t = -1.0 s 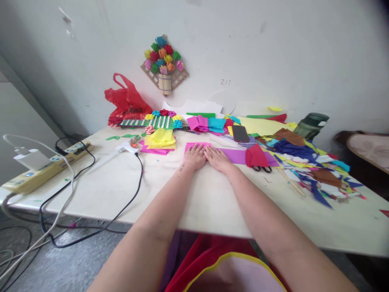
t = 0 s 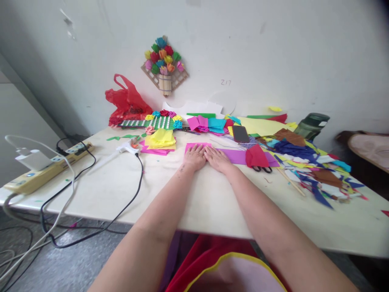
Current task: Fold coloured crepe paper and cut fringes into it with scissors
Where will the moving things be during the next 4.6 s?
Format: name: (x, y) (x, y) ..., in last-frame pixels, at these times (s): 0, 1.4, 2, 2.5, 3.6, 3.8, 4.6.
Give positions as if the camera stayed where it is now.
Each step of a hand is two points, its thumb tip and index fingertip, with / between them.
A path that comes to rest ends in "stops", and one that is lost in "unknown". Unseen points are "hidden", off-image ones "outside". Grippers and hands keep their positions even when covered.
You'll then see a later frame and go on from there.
left hand: (206, 155)/(205, 148) (206, 153)/(206, 147) (198, 138)/(198, 130) (212, 155)/(213, 149) (219, 160)/(213, 148) (220, 160)/(215, 148) (221, 157)/(214, 147)
right hand: (205, 153)/(206, 147) (208, 154)/(207, 148) (208, 155)/(207, 149) (209, 155)/(208, 149) (224, 150)/(222, 147) (222, 148)/(222, 147) (215, 141)/(220, 143)

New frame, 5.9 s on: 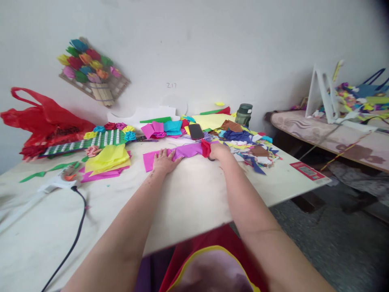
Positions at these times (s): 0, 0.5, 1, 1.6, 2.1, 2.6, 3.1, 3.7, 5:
red crepe paper piece: (206, 148) (210, 144) (215, 138) (215, 141) (224, 140) (226, 147) stops
black-handled scissors: (211, 158) hidden hidden (212, 140) (215, 143) (211, 143) (203, 137) (187, 150) (200, 161)
right hand: (210, 157)/(211, 149) (217, 148)/(218, 141) (223, 143)/(224, 136) (213, 135)/(213, 133) (214, 136)/(225, 136) (211, 134)/(211, 144) (204, 125)/(197, 138) (178, 146)/(180, 146) (190, 158)/(197, 167)

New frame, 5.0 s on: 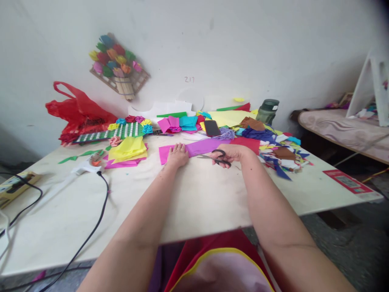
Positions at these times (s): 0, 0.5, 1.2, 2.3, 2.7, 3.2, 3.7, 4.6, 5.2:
black-handled scissors: (216, 158) (204, 159) (200, 155) (195, 159) (191, 160) (191, 160) (194, 159) stops
right hand: (207, 154)/(212, 164) (196, 153)/(202, 165) (197, 148)/(197, 160) (184, 152)/(191, 162) (182, 157)/(191, 163) (183, 156)/(191, 162) (182, 153)/(189, 160) (182, 155)/(189, 162) (190, 149)/(191, 161)

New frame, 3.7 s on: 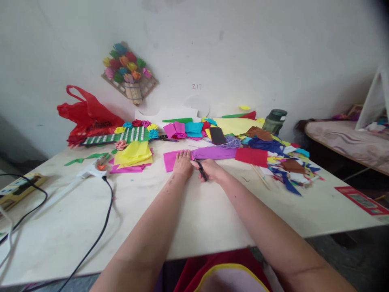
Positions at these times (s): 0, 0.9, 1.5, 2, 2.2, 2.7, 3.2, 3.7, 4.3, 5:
right hand: (189, 161)/(195, 168) (189, 164)/(195, 170) (196, 157)/(197, 169) (195, 156)/(196, 168) (194, 157)/(196, 167) (191, 158)/(195, 168) (194, 156)/(195, 167) (194, 154)/(196, 166) (193, 156)/(195, 166) (193, 152)/(195, 164)

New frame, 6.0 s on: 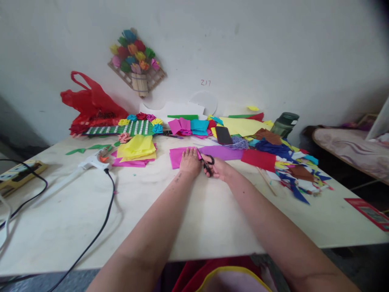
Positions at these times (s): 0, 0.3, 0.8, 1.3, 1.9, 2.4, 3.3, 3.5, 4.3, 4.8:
left hand: (201, 161)/(195, 148) (197, 153)/(196, 150) stops
right hand: (202, 154)/(203, 165) (202, 156)/(203, 165) (202, 156)/(204, 164) (202, 156)/(204, 164) (203, 156)/(204, 164) (205, 157)/(207, 163) (210, 156)/(206, 163) stops

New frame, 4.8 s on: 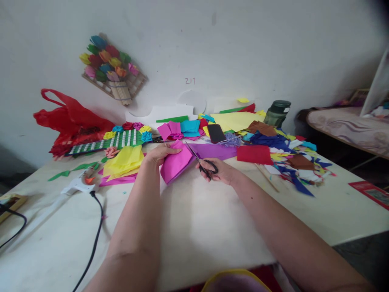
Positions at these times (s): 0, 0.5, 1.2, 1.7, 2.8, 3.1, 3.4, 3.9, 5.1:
black-handled scissors: (203, 165) (202, 166) (200, 170) (204, 169) (199, 168) (199, 167) (199, 167) (199, 170) (195, 163)
right hand: (200, 161)/(198, 169) (196, 164)/(197, 170) (197, 162)/(195, 172) (201, 162)/(200, 175) (194, 162)/(195, 171) (193, 162)/(194, 170) (192, 162)/(194, 169) (189, 168)/(196, 169) (190, 158)/(194, 167)

